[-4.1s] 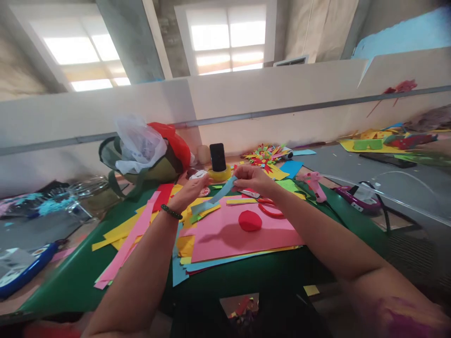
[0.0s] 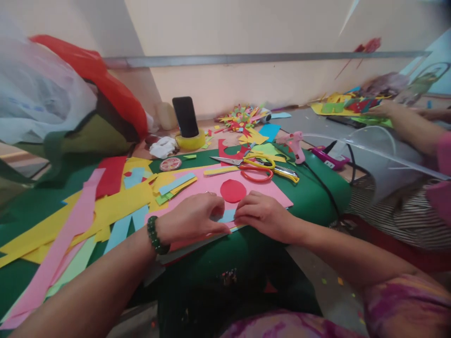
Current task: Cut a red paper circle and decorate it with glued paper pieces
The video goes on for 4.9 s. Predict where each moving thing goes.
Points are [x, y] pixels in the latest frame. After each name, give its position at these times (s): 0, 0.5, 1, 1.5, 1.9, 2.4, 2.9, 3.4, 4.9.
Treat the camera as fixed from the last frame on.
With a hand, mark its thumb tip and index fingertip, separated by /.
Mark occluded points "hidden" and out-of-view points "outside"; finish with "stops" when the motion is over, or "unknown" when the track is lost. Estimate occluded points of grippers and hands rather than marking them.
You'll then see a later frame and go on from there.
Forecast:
light blue paper strip: [227, 216] [228, 213] [228, 211] [230, 210] [229, 210] [228, 211] [222, 194] [197, 166] [209, 180]
left hand: [231, 229]/[218, 219] [222, 213]/[213, 218] [222, 212]/[211, 218] [230, 212]/[215, 213] [224, 211]/[215, 217] [221, 213]/[221, 213] [219, 192]/[217, 199] [202, 166]/[197, 171] [206, 166]/[193, 175]
right hand: [235, 217]/[235, 221] [237, 211]/[239, 214] [236, 205]/[239, 210] [238, 206]/[243, 209] [238, 205]/[243, 208] [238, 204]/[244, 207] [225, 195]/[226, 190] [205, 171]/[211, 167] [199, 182]/[204, 186]

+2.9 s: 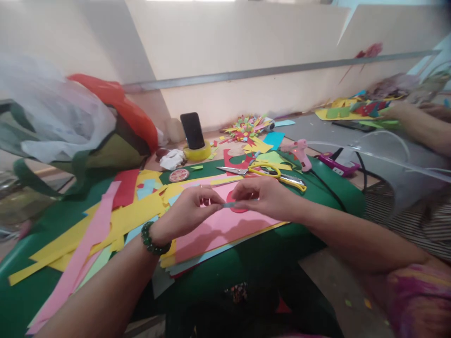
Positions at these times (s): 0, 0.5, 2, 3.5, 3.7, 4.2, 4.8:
light blue paper strip: [228, 205] [204, 177] [215, 191] [211, 184] stops
left hand: [225, 203]/[223, 209] [208, 178]/[204, 183] [212, 178]/[200, 187] [216, 186]/[213, 190] [219, 186]/[218, 191] stops
right hand: [231, 205]/[231, 200] [211, 182]/[217, 178] [206, 193]/[210, 196] [211, 182]/[216, 182] [211, 183]/[216, 183] [212, 181]/[217, 181] [210, 184]/[218, 179]

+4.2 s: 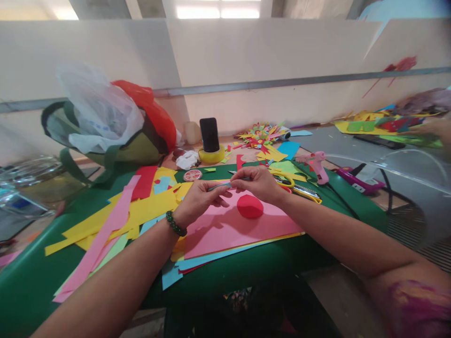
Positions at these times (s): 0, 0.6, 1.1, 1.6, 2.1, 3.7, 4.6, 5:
light blue paper strip: [225, 186] [227, 186] [226, 186] [231, 180] [219, 205] [198, 165] [200, 166] [206, 172]
red and yellow handled scissors: [276, 182] [276, 182] [276, 182] [276, 182] [276, 182] [276, 201] [266, 217] [260, 225]
left hand: [236, 186]/[234, 192] [234, 185]/[230, 192] [229, 185]/[225, 193] [210, 173]/[205, 179] [236, 201]/[227, 210] [197, 162]/[192, 166] [200, 162]/[196, 167] [213, 171]/[204, 174]
right hand: [227, 184]/[231, 184] [225, 186]/[232, 182] [233, 185]/[237, 181] [242, 180]/[246, 169] [230, 196]/[232, 182] [335, 202]/[247, 217] unknown

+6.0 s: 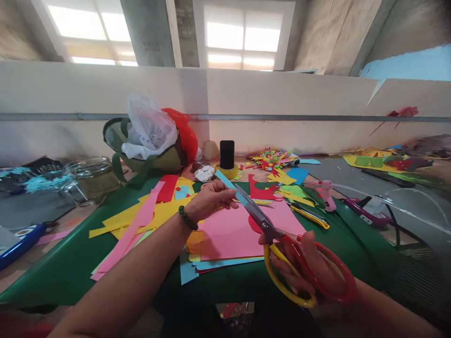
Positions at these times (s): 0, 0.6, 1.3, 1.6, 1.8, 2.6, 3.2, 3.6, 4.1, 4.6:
light blue paper strip: [230, 187] [232, 190] [232, 195] [233, 196] [233, 198] [237, 203] [240, 209] [243, 213] [245, 219] [221, 187]
red and yellow handled scissors: [275, 235] [275, 237] [278, 241] [278, 241] [278, 241] [277, 243] [276, 244] [275, 244] [275, 245] [290, 206]
left hand: [238, 192]/[231, 195] [242, 198]/[241, 204] [239, 196]/[241, 211] [240, 199]/[241, 213] [241, 200]/[242, 214] [244, 206]/[246, 222] [249, 214]/[250, 228] [251, 219]/[251, 233] [253, 225]/[251, 239] [230, 192]/[223, 195]
right hand: [307, 229]/[266, 250] [303, 229]/[263, 252] [304, 233]/[267, 256] [301, 234]/[263, 254] [309, 232]/[268, 257] [306, 235]/[265, 258] [303, 237]/[264, 258] [300, 233]/[260, 255] [293, 233]/[261, 255] [288, 209]/[283, 201]

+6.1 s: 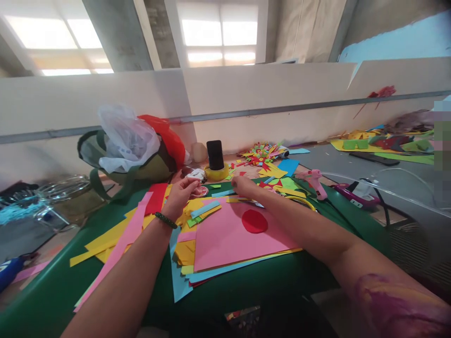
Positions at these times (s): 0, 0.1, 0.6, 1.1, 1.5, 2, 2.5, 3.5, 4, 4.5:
light blue paper strip: [222, 193] [222, 193] [212, 205] [210, 209] [206, 211] stops
small light blue paper scrap: [168, 202] [168, 202] [168, 202] [168, 202] [168, 202] [168, 202] [168, 202] [159, 193] [173, 204] [173, 204]
left hand: [204, 180]/[200, 181] [202, 180]/[198, 180] [214, 214]/[206, 211] [212, 211]/[207, 210] [186, 171]/[189, 177] [180, 182]/[183, 183] [174, 197]/[173, 195] [163, 178]/[167, 186] [175, 208]/[172, 206] unknown
right hand: [236, 190]/[231, 186] [238, 187]/[232, 182] [232, 185]/[229, 185] [232, 186]/[230, 188] [237, 199]/[232, 202] [228, 195]/[226, 196] [226, 186]/[231, 189] [223, 189]/[229, 191] stops

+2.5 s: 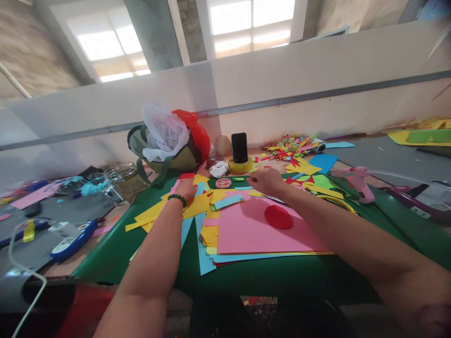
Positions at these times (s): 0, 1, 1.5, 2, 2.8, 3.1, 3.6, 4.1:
small light blue paper scrap: [199, 189] [188, 181] [199, 191] [200, 191] [202, 192] hidden hidden hidden
small red paper strip: hidden hidden hidden hidden [236, 179] [241, 188] [247, 177] [241, 175]
left hand: [200, 186]/[199, 184] [191, 168]/[194, 175] [200, 195]/[198, 193] unknown
right hand: [249, 178]/[254, 182] [246, 182]/[252, 184] [246, 184]/[252, 187] [246, 183]/[251, 186] [250, 180]/[238, 183] [246, 172]/[244, 167] [246, 169]/[251, 171] [243, 173]/[249, 173]

